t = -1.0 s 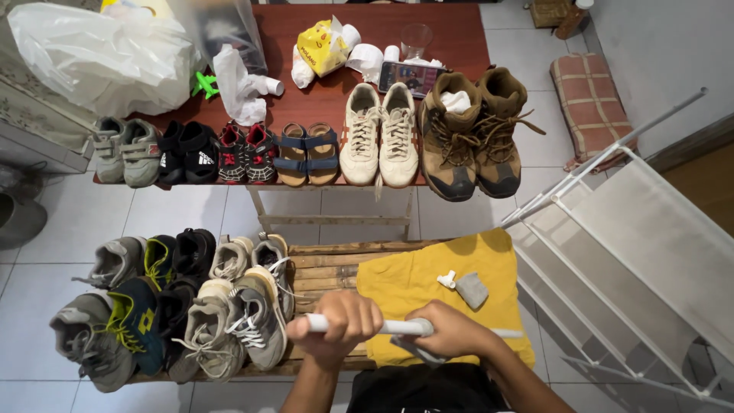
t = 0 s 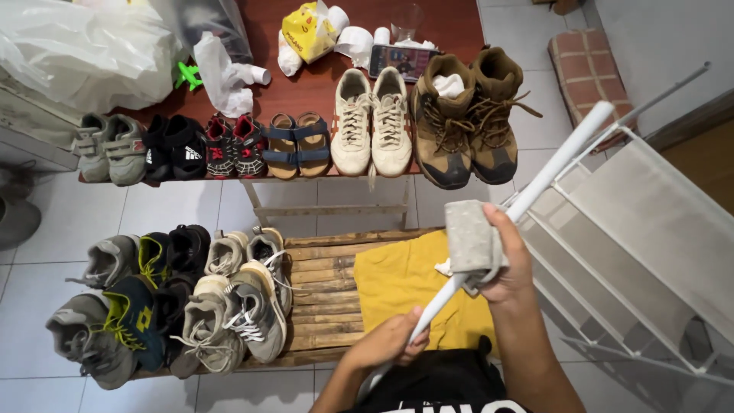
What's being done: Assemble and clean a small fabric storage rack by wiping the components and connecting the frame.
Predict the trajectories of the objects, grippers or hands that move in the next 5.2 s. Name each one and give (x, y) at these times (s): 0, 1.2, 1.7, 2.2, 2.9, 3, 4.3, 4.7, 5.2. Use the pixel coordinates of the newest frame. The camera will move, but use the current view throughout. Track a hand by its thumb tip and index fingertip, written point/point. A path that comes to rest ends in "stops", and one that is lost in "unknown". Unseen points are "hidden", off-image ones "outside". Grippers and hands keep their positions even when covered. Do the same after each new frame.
loose white rack pole: (505, 224) (422, 308) (419, 319) (420, 318) (396, 303) stops
gray wiping cloth: (473, 241) hidden hidden outside outside outside outside stops
white fabric storage rack: (637, 247) (637, 247) (637, 247) (637, 247) (637, 247) (637, 247) (644, 253) (690, 254) (679, 251)
left hand: (421, 308)/(416, 341) (427, 306)/(419, 304) (408, 310)/(413, 307) (401, 322)/(406, 311) (443, 332)/(446, 328) (455, 331)/(458, 327) outside outside outside

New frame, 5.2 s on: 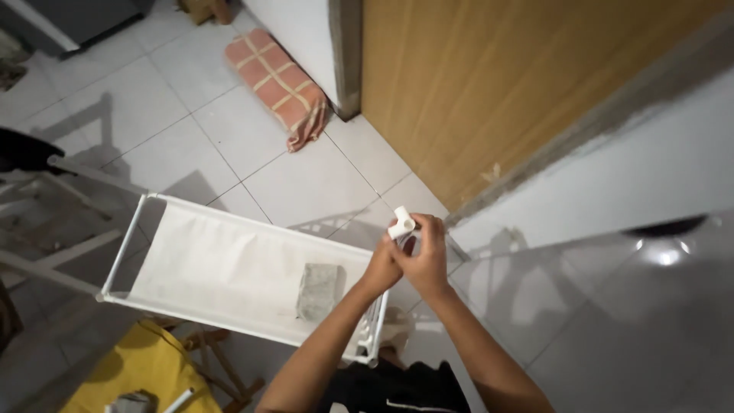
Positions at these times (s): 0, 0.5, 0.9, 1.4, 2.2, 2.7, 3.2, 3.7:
gray wiping cloth: (319, 291) (319, 291) (319, 291) (319, 291) (319, 291) (319, 291) (322, 290) (196, 335)
white plastic corner connector: (401, 223) (399, 222) (408, 234) (437, 182) (349, 272) (269, 330) (238, 333) (204, 338)
left hand: (415, 244)/(410, 220) (422, 240)/(406, 220) (426, 235)/(414, 227) (414, 220)/(407, 239) (340, 273)/(349, 253) (275, 332)/(274, 317) (245, 340)/(244, 319) (217, 340)/(212, 322)
right hand: (385, 239)/(411, 217) (384, 228)/(409, 218) (400, 244)/(413, 232) (443, 185)/(421, 194) (353, 272)/(338, 253) (334, 316)/(320, 292) (326, 283)/(350, 263) (214, 341)/(213, 320)

